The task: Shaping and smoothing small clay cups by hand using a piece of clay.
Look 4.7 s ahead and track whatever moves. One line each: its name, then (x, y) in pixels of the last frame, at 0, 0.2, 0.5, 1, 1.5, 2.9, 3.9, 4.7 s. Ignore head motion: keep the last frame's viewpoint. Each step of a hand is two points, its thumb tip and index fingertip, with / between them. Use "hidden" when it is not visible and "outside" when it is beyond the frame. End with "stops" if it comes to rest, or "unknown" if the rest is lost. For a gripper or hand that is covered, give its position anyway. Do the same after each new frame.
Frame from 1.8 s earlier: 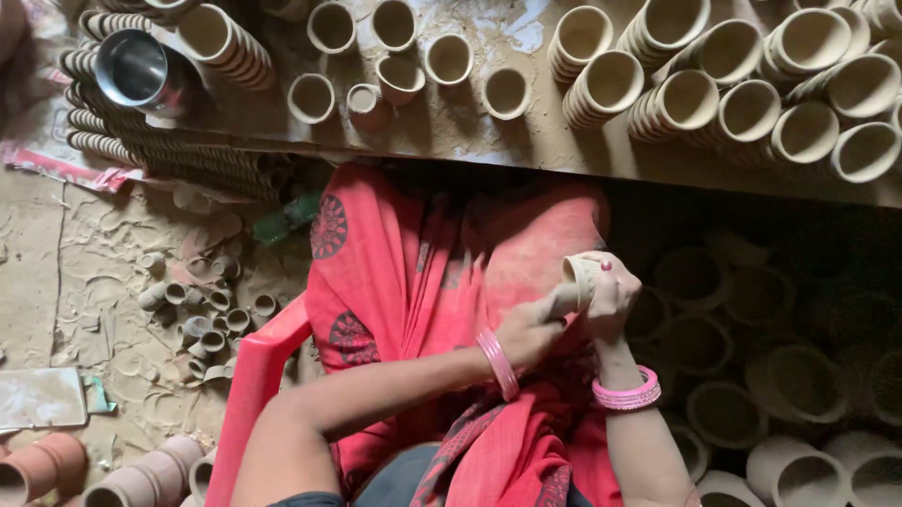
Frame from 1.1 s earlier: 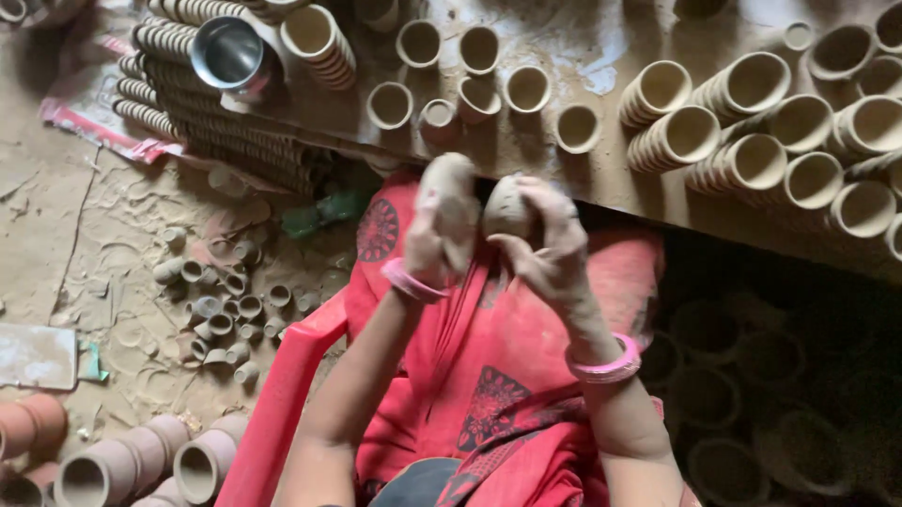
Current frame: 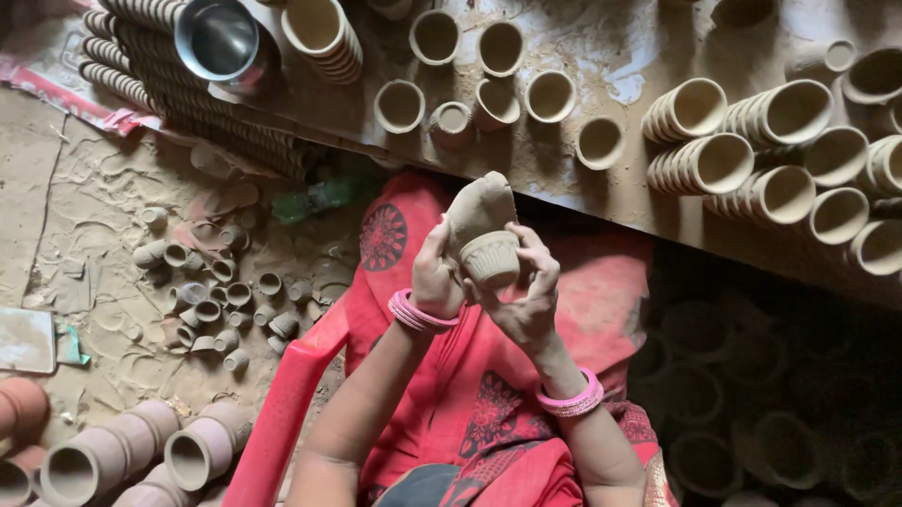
small ribbed clay cup: (492, 259) (487, 280) (511, 283) (523, 274) (517, 273) (562, 167) (518, 234) (522, 268)
flat clay-coated smoothing piece: (479, 215) (482, 223) (478, 231) (500, 252) (493, 262) (442, 254) (441, 251) (480, 264)
left hand: (444, 218)/(482, 202) (446, 219)/(487, 204) (452, 227)/(483, 196) (515, 296)/(519, 244) (479, 257)/(515, 224) (403, 228)/(435, 213) (410, 225)/(443, 207) (448, 245)/(490, 220)
right hand: (467, 286)/(516, 248) (470, 318)/(523, 280) (502, 318)/(514, 292) (516, 301)/(519, 287) (514, 307)/(518, 285) (555, 196)/(554, 181) (557, 232)/(520, 219) (486, 293)/(545, 230)

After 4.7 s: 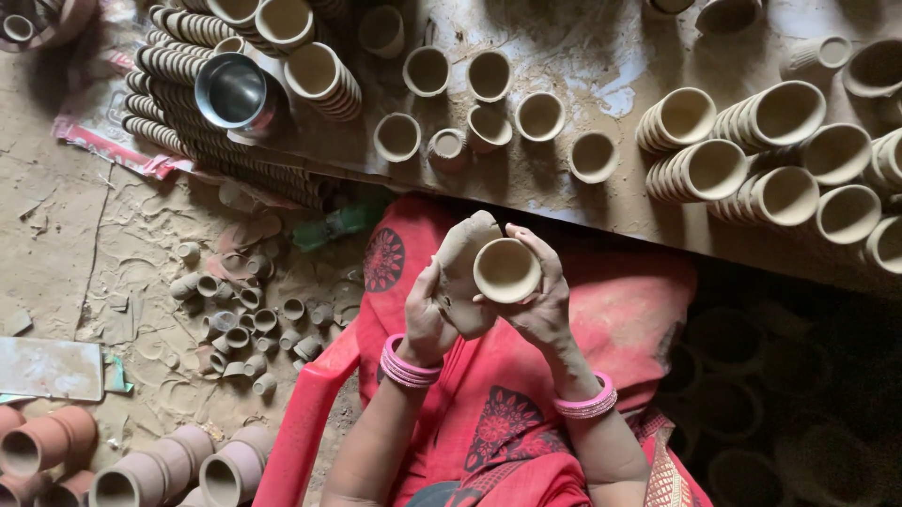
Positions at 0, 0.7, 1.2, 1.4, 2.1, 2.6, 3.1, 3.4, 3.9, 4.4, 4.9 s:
small ribbed clay cup: (506, 270) (490, 285) (504, 295) (506, 295) (516, 295) (499, 292) (504, 304) (508, 298) (516, 288) (516, 274) (515, 260)
flat clay-coated smoothing piece: (465, 270) (456, 251) (440, 270) (469, 272) (466, 268) (455, 245) (474, 251) (473, 252) (474, 255) (475, 267) (493, 283)
left hand: (431, 255)/(471, 227) (439, 265)/(465, 215) (499, 289)/(493, 234) (514, 309)/(518, 252) (505, 300)/(514, 251) (479, 279)/(475, 223) (496, 286)/(496, 233) (502, 300)/(504, 246) (511, 306)/(519, 258) (514, 314)/(522, 264) (511, 334)/(525, 284)
right hand: (474, 298)/(523, 231) (468, 301)/(504, 255) (476, 297)/(499, 257) (483, 300)/(495, 266) (483, 304)/(490, 268) (474, 303)/(488, 266) (486, 297)/(493, 269) (487, 295)/(493, 260) (489, 291)/(495, 253) (489, 286)/(495, 254) (494, 284)/(502, 250)

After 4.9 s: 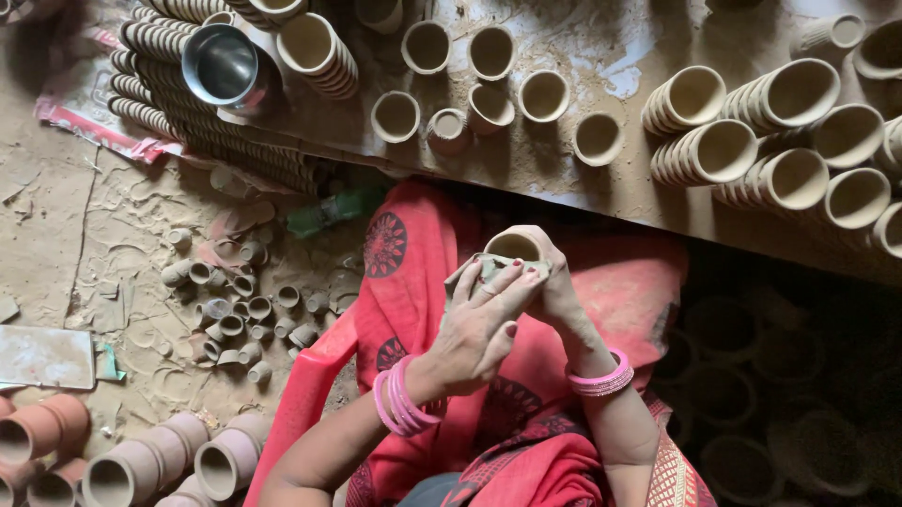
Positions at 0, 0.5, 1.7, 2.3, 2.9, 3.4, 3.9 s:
small ribbed clay cup: (514, 252) (510, 276) hidden (518, 269) (506, 285) stops
flat clay-coated smoothing piece: (492, 276) (424, 251) (493, 251) (438, 269) (430, 266) (441, 261) (419, 283)
left hand: (510, 327)/(525, 277) (425, 285)/(430, 224) (517, 295)/(534, 244) (479, 315)/(503, 284) (484, 312)/(507, 290) (410, 290)/(459, 252) (466, 327)/(489, 296)
right hand: (493, 277)/(501, 242) (477, 304)/(489, 255) (494, 295)/(509, 252) (485, 285)/(496, 249) (495, 292)/(493, 260) (487, 299)/(493, 262) (479, 303)/(483, 265)

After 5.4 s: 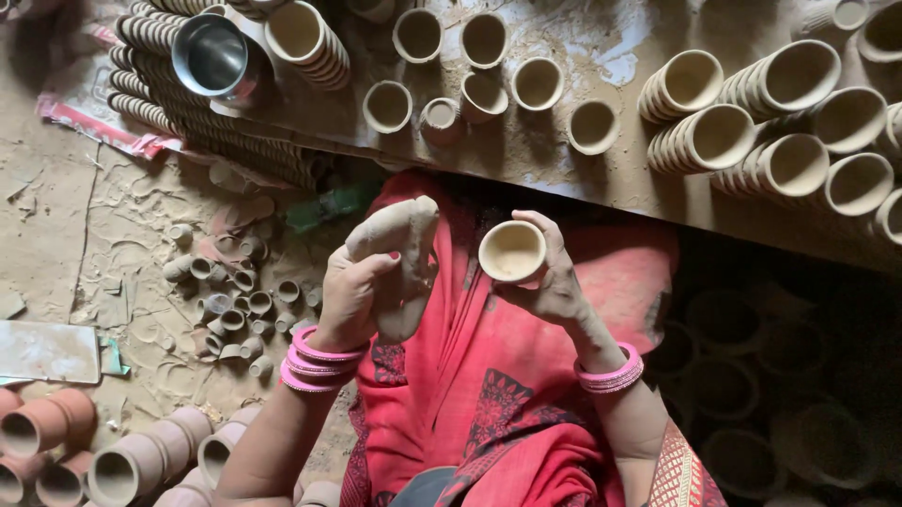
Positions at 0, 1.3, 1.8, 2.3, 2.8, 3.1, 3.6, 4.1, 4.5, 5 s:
small ribbed clay cup: (512, 252) (577, 210) (598, 173) (558, 77) (567, 82) (559, 115) (536, 154) (512, 203) (506, 240) (511, 246)
flat clay-coated smoothing piece: (400, 262) (471, 254) (436, 244) (442, 244) (442, 247) (440, 243) (440, 242) (441, 241) (468, 239) (476, 232)
left hand: (394, 260)/(409, 212) (461, 245)/(488, 217) (426, 231)/(438, 203) (431, 229)/(441, 210) (429, 229)/(439, 209) (430, 226)/(442, 206) (431, 228)/(443, 204) (431, 224)/(449, 199) (458, 239)/(482, 195) (474, 280)/(476, 223)
right hand: (495, 289)/(518, 221) (558, 230)/(589, 186) (586, 183)/(609, 172) (555, 100)/(564, 85) (567, 108)/(570, 94) (594, 126)/(552, 122) (570, 161)/(522, 164) (529, 212)/(515, 199) (536, 235)/(505, 229) (526, 266)/(514, 243)

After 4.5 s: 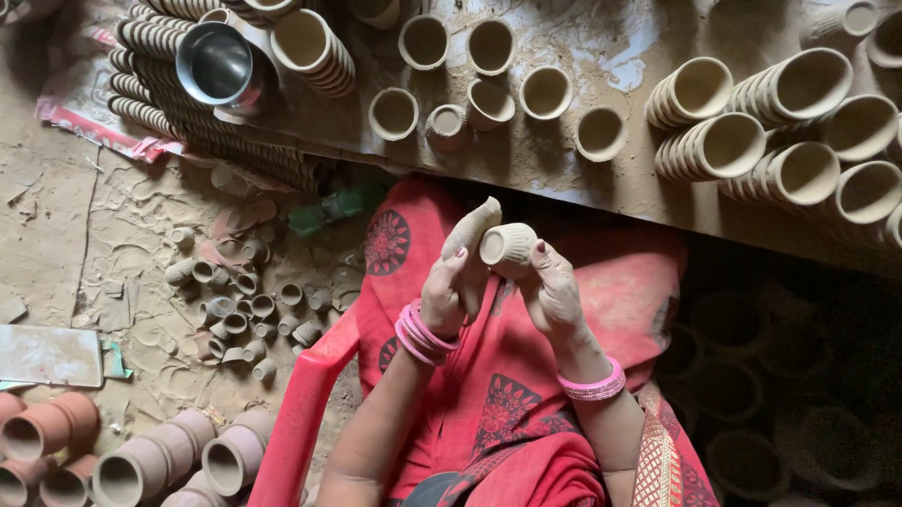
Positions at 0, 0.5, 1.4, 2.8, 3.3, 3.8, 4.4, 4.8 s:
small ribbed clay cup: (509, 249) (514, 255) (530, 261) stops
flat clay-coated smoothing piece: (471, 251) (479, 246) (478, 266) (472, 271) (474, 268) (480, 262) stops
left hand: (460, 251)/(485, 205) (477, 296)/(478, 236) (508, 296)/(511, 266) (508, 302)/(510, 271) (510, 292)/(512, 261) (512, 287)/(508, 250) (513, 297)/(508, 258) (510, 289)/(505, 252)
right hand: (539, 245)/(508, 238) (529, 276)/(517, 252) (534, 286)/(528, 271) (527, 288)/(522, 277) (524, 279)/(521, 270) stops

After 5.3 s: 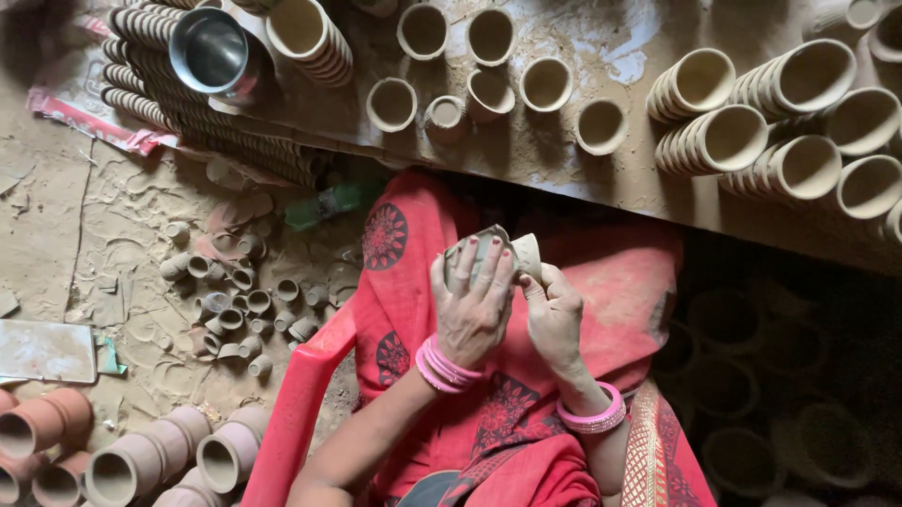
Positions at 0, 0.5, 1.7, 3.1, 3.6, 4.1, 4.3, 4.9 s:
small ribbed clay cup: (524, 258) (509, 265) (527, 259) (513, 266) (512, 264) (501, 271) (507, 268) (514, 264)
flat clay-coated smoothing piece: (476, 255) (457, 231) (474, 273) (478, 258) (472, 245) (465, 246) (438, 227) (464, 252)
left hand: (511, 289)/(505, 251) (462, 259)/(459, 218) (512, 296)/(511, 260) (492, 301)/(488, 257) (501, 287)/(500, 242) (454, 253)/(459, 214) (437, 258)/(441, 210) (475, 285)/(471, 242)
right hand: (523, 272)/(520, 264) (528, 278)/(513, 266) (537, 272)/(526, 259) (533, 279)/(512, 262) (517, 283)/(508, 272) (514, 297)/(507, 286) (520, 296)/(515, 282) (515, 287)/(506, 274)

